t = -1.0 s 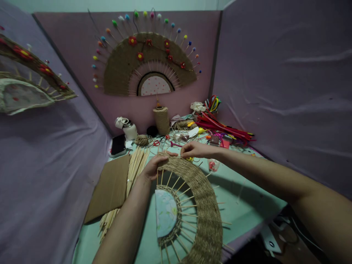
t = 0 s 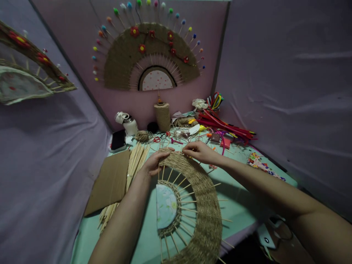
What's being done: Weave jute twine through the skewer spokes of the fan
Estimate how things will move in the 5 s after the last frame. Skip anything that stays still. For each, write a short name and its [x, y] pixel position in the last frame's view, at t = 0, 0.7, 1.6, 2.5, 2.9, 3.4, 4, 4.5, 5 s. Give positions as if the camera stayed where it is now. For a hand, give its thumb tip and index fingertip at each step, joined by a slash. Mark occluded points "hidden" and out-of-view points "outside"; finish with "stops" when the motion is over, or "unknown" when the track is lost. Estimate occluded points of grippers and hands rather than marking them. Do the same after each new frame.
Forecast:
woven jute fan with skewer spokes: [189, 205] [189, 205] [189, 205] [188, 205] [188, 205] [186, 205] [184, 207] [183, 210] [184, 210]
right hand: [184, 151]/[183, 155] [183, 153]/[184, 156] [184, 152]/[184, 155] [180, 155]/[180, 157] [181, 149]/[181, 151] [180, 149]/[180, 153] [256, 154]/[256, 156] [257, 168]/[262, 166] [247, 152]/[242, 155]

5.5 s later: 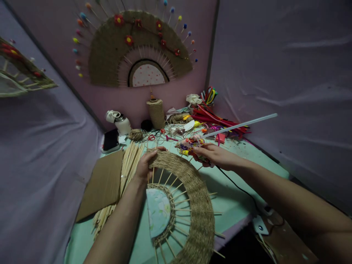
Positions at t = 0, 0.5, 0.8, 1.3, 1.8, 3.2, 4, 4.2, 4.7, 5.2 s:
floral-patterned hot glue gun: [194, 145] [189, 148] [189, 147] [184, 148] [184, 149] [204, 138] [244, 164] stops
right hand: [193, 148]/[195, 160] [189, 149]/[192, 161] [189, 149]/[193, 161] [185, 150]/[196, 162] [185, 151]/[196, 162] [205, 143]/[211, 152] [199, 153]/[197, 149] [175, 153]/[175, 153] [173, 153]/[176, 156] [171, 151]/[177, 155]

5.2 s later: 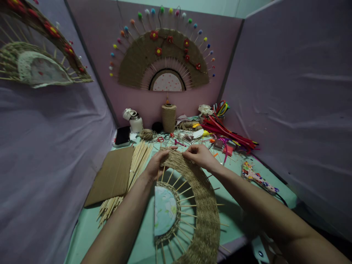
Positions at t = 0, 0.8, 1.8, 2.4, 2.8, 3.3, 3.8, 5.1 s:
right hand: [183, 153]/[187, 158] [177, 146]/[180, 147] [176, 150]/[178, 152] [174, 143]/[176, 146] [188, 146]/[187, 143] [186, 152]/[184, 151] [184, 154]/[179, 152] [183, 155]/[181, 155]

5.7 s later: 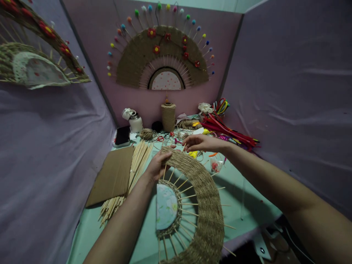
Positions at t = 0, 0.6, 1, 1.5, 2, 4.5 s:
woven jute fan with skewer spokes: [190, 204] [190, 205] [190, 206] [190, 206] [188, 207] [166, 199]
floral-patterned hot glue gun: [253, 162] [253, 162] [253, 162] [253, 162] [253, 162] [214, 139]
left hand: [173, 153]/[175, 146] [172, 153]/[175, 146] [172, 153]/[176, 147] [172, 153]/[175, 147] [171, 152]/[174, 144] [164, 145]/[177, 153]
right hand: [189, 150]/[183, 146] [189, 152]/[186, 141] [192, 153]/[188, 141] [191, 153]/[187, 143] [234, 148]/[233, 141] [208, 143]/[202, 154]

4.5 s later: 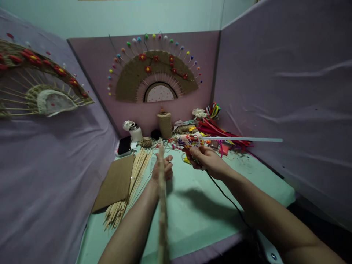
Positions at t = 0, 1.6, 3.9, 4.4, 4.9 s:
woven jute fan with skewer spokes: [163, 202] hidden [153, 202] [171, 200] [189, 197]
floral-patterned hot glue gun: [192, 144] [194, 151] [209, 149] [246, 171] hidden
right hand: [190, 148]/[188, 158] [188, 159]/[192, 171] [205, 156]/[210, 167] [249, 176]/[248, 169] [197, 143]/[193, 141]

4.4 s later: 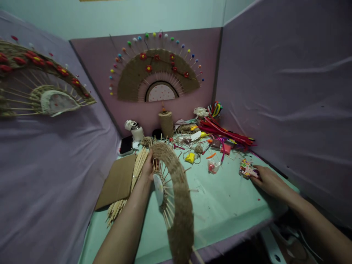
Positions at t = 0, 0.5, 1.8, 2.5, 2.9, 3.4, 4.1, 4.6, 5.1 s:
woven jute fan with skewer spokes: [172, 199] [190, 196] [190, 195] [188, 195] stops
right hand: [251, 175]/[251, 168] [198, 142]/[194, 140] [175, 147]/[173, 147] [179, 153]/[174, 146] [179, 153]/[176, 146] [171, 153]/[165, 144] [175, 151]/[170, 143] [180, 154]/[174, 146] [178, 153]/[173, 145]

